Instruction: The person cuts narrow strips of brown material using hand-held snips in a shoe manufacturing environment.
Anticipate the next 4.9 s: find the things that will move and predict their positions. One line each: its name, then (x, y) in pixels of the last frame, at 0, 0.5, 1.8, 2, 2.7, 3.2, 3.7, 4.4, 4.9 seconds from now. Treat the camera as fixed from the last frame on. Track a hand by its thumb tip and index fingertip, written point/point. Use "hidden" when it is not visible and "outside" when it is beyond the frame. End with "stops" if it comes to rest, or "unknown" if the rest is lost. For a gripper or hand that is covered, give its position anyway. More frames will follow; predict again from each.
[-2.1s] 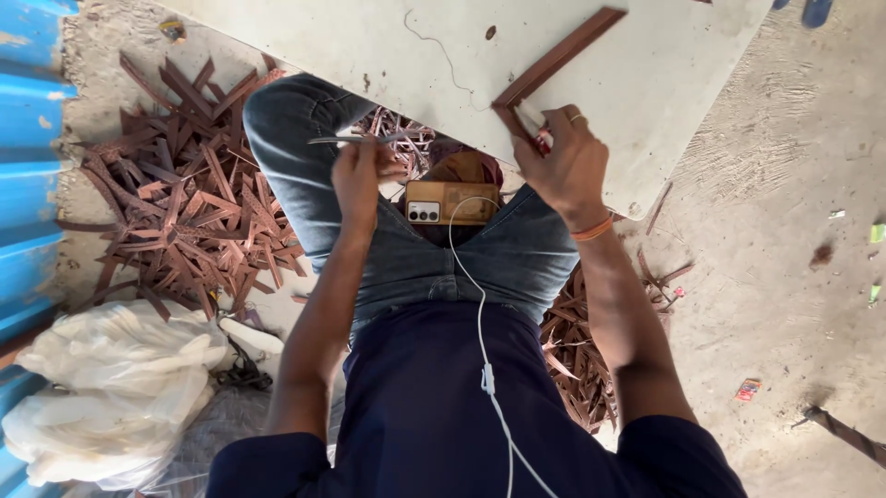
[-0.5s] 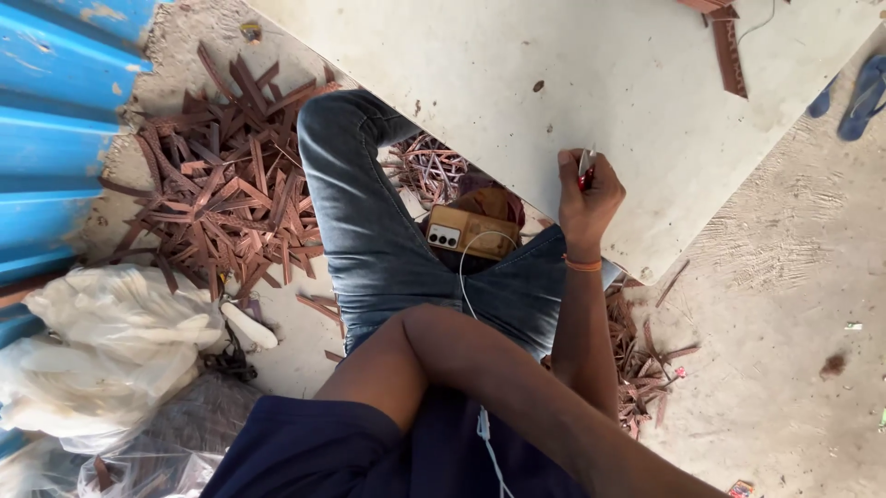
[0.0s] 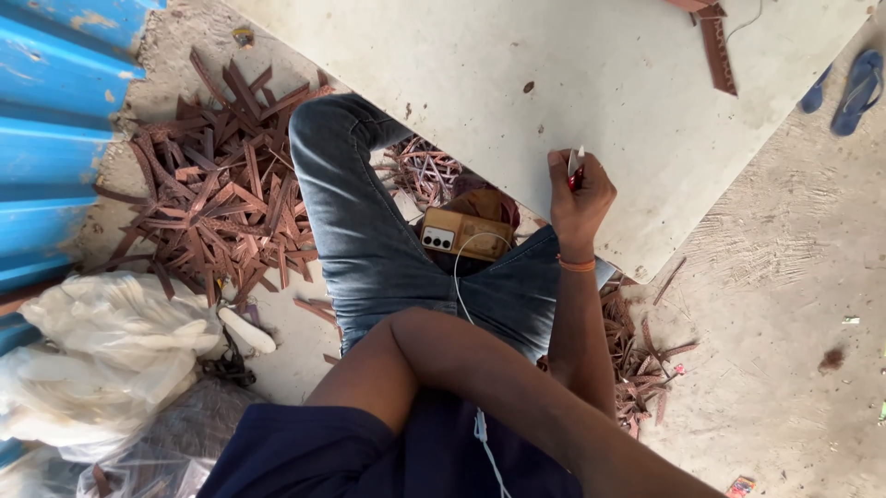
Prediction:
red-handled metal snips: (574, 169) (576, 165) (586, 155) (599, 154) (585, 181) (605, 151) (569, 166) (550, 183) (545, 173)
brown V-shaped sandal strap: hidden hidden (548, 99) (564, 84) (534, 132) (533, 141) stops
right hand: (555, 149)/(558, 160) (557, 147)/(561, 158) (584, 151)/(596, 142) (596, 144)/(604, 136) (565, 175)/(566, 175) (569, 154)/(563, 152) (534, 160)/(534, 151) (542, 175)/(561, 191) (540, 174)/(561, 193)

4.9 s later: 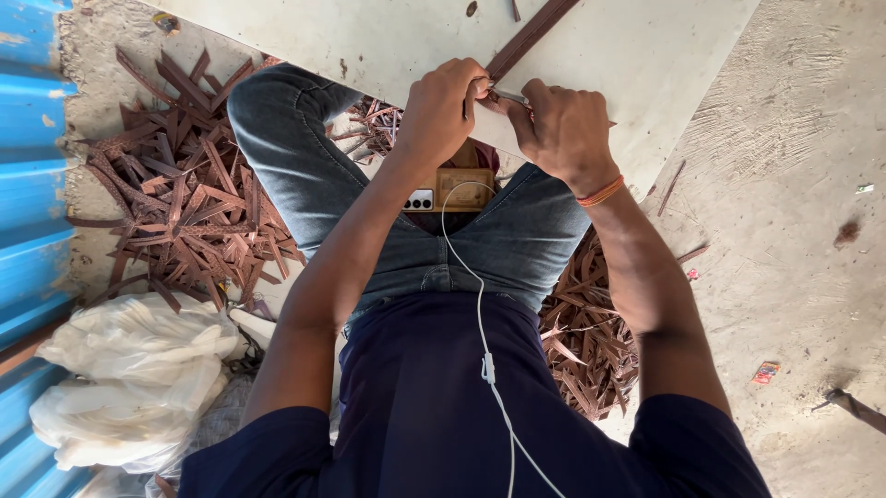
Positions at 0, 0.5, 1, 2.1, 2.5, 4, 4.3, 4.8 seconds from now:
red-handled metal snips: (515, 98) (531, 108) (516, 97) (513, 104) (538, 101) (526, 96) stops
left hand: (477, 79)/(481, 79) (476, 94)/(482, 83) (477, 101)/(481, 92) (473, 88)/(480, 90) (485, 90)/(484, 90) (504, 77)/(496, 79) (486, 73)/(486, 77) (494, 99)/(494, 93)
right hand: (510, 101)/(537, 117) (516, 102)/(544, 121) (515, 104)/(542, 115) (514, 106)/(540, 129) (514, 100)/(539, 94) (520, 97)/(549, 121) stops

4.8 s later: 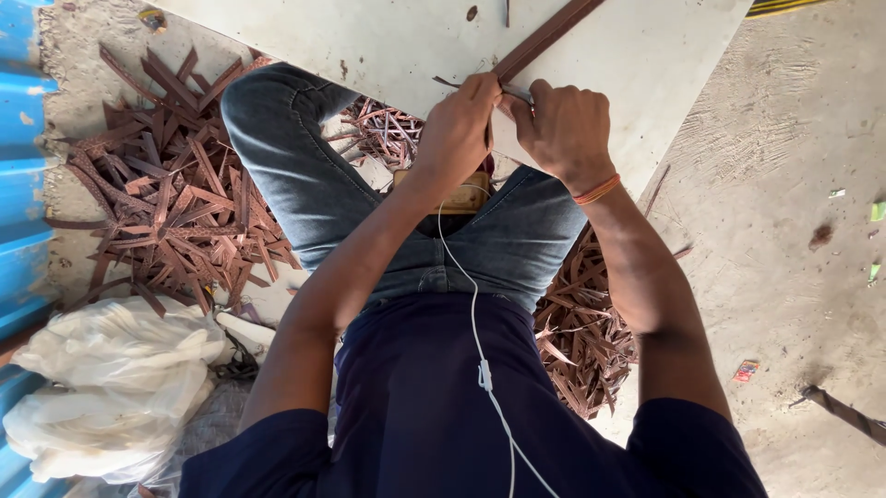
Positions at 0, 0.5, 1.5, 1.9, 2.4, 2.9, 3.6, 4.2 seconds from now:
red-handled metal snips: (519, 95) (516, 98) (508, 90) (513, 89) (510, 87) (504, 87) stops
left hand: (491, 99)/(491, 93) (485, 82)/(486, 81) (479, 69)/(478, 75) (477, 77)/(472, 76) (463, 73)/(465, 76) (473, 83)/(470, 77) (469, 80)/(469, 79) (461, 75)/(456, 76)

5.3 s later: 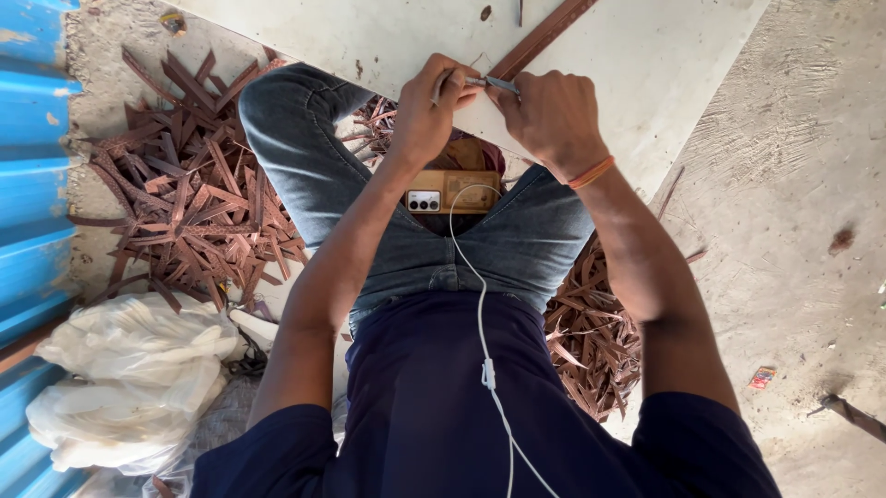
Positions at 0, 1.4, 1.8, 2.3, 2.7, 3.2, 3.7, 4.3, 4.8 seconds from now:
red-handled metal snips: (504, 86) (500, 93) (502, 94) (568, 128) (373, 183) (595, 124) (563, 145) (558, 78) (531, 116)
brown V-shaped sandal strap: (505, 71) (503, 71) (505, 71) (563, 96) (217, 168) hidden hidden hidden hidden
brown V-shaped sandal strap: (521, 12) (521, 12) (521, 12) (521, 12) (521, 12) (521, 12) (504, 47) (486, 50) (501, 62)
narrow brown strip offcut: (447, 79) (445, 70) (440, 69) (266, 136) hidden hidden hidden hidden hidden
left hand: (460, 74)/(467, 77) (446, 69)/(455, 69) (443, 69)/(455, 70) (284, 126)/(303, 138) (374, 169)/(363, 129) (518, 47)/(506, 29) (455, 82)/(486, 54) (491, 72)/(479, 61) (496, 67)/(486, 70)
right hand: (491, 87)/(526, 115) (486, 98)/(522, 118) (487, 105)/(521, 111) (540, 134)/(556, 133) (365, 183)/(353, 129) (576, 104)/(568, 108) (540, 127)/(539, 126) (533, 72)/(541, 78) (510, 110)/(520, 120)

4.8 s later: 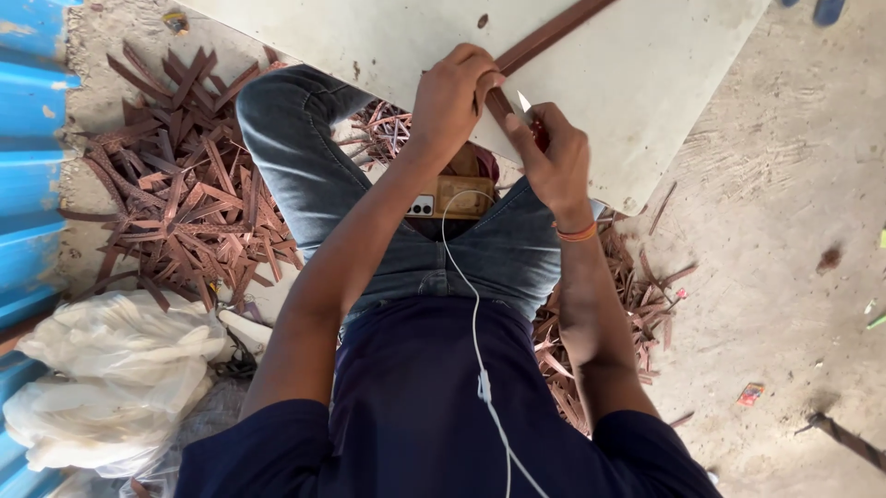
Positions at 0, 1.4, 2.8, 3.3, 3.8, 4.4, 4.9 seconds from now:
red-handled metal snips: (533, 122) (531, 108) (533, 105) (533, 114) (528, 108) (538, 114) (560, 71)
brown V-shaped sandal strap: (507, 68) (523, 75) (523, 79) (519, 84) (517, 82) (519, 70) (516, 79)
left hand: (501, 74)/(491, 77) (511, 88)/(502, 87) (513, 118)/(509, 108) (506, 94)/(498, 93) (493, 83)/(493, 93) (524, 96)/(507, 87) (506, 108)/(497, 97)
right hand: (513, 116)/(523, 125) (524, 107)/(547, 130) (527, 109)/(553, 129) (529, 114)/(556, 132) (523, 109)/(550, 131) (525, 108)/(550, 127) (531, 72)/(544, 78)

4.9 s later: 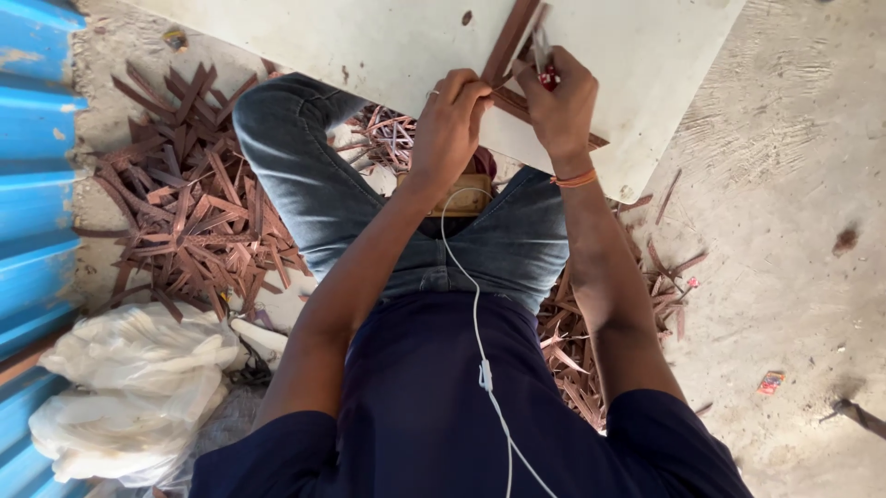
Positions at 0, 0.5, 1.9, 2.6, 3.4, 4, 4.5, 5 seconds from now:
red-handled metal snips: (544, 64) (537, 106) (521, 101) (520, 102) (516, 107) (509, 103) stops
left hand: (492, 104)/(483, 93) (483, 98)/(482, 91) (492, 102)/(492, 97) (492, 107)/(493, 98) (488, 99)/(489, 96) (474, 93)/(479, 91) (474, 94)/(479, 90) (467, 87)/(473, 90)
right hand: (515, 67)/(529, 72) (512, 107)/(540, 116) (523, 109)/(545, 121) (521, 110)/(543, 122) (512, 111)/(538, 128) (506, 109)/(533, 120) (506, 104)/(538, 121) (506, 102)/(529, 122)

